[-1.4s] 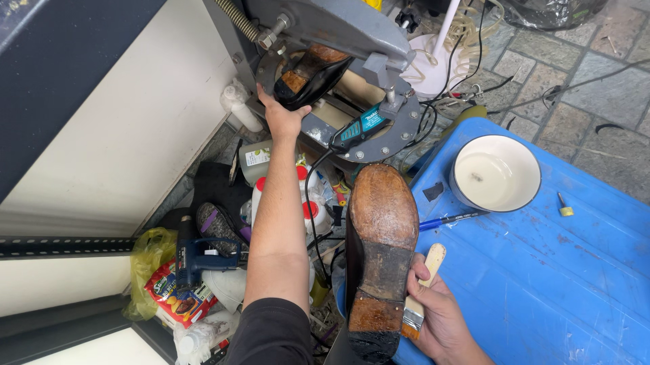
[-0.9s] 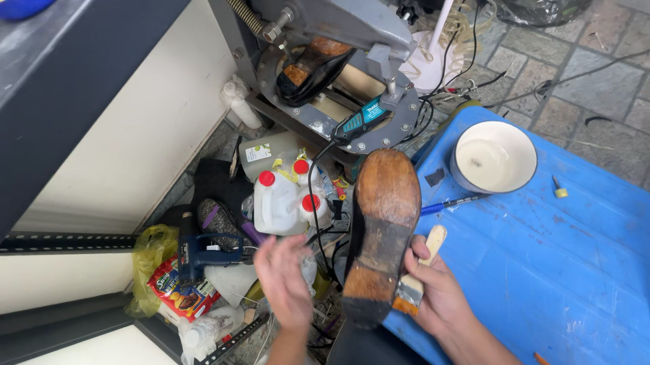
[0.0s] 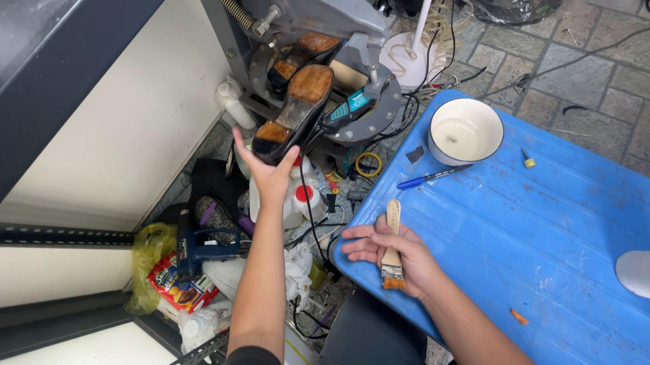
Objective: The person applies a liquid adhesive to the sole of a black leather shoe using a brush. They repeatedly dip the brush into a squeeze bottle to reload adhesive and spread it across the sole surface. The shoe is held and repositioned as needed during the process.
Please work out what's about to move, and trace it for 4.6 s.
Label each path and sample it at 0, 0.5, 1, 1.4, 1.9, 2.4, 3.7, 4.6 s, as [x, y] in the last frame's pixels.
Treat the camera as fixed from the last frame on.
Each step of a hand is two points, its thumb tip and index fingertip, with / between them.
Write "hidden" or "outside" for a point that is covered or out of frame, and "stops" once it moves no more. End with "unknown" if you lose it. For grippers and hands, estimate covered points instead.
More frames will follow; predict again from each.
black leather shoe with brown sole: [294, 112] [322, 71] [333, 75] [335, 80] [469, 52] stops
wooden-handled brush: [392, 246] [387, 246] [384, 244] [385, 247] [462, 238] [559, 309] outside outside
stained white cloth: [298, 272] [298, 272] [298, 272] [298, 272] [298, 272] [298, 272] [470, 281] [509, 257]
left hand: [297, 149]/[234, 128] [323, 98]/[275, 70] [328, 105]/[284, 64] [322, 111]/[281, 70] [335, 194]/[328, 178] [291, 231]/[289, 232] [457, 285]/[455, 268] [560, 236]/[553, 226]
right hand: [374, 233]/[383, 235] [367, 238]/[377, 237] [365, 235]/[377, 234] [367, 235]/[377, 238] [499, 226]/[465, 227] [590, 323]/[570, 310] outside outside

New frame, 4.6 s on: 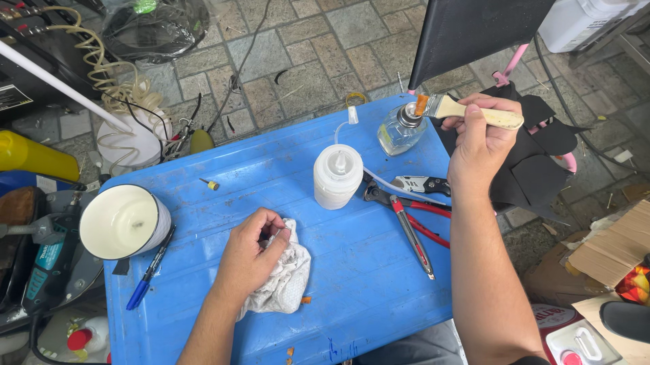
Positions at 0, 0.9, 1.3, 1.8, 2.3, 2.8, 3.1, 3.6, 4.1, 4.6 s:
wooden-handled brush: [467, 112] [469, 115] [469, 115] [465, 117] [453, 121] [458, 116] [462, 115] [454, 119] stops
right hand: [475, 106]/[485, 104] [473, 108]/[484, 108] [472, 108]/[481, 110] [466, 109]/[475, 112] [451, 113]/[458, 111] [456, 110]/[469, 106] [465, 110]/[476, 107] [456, 112]/[465, 110] [460, 111]/[470, 109] [464, 110]/[471, 110]

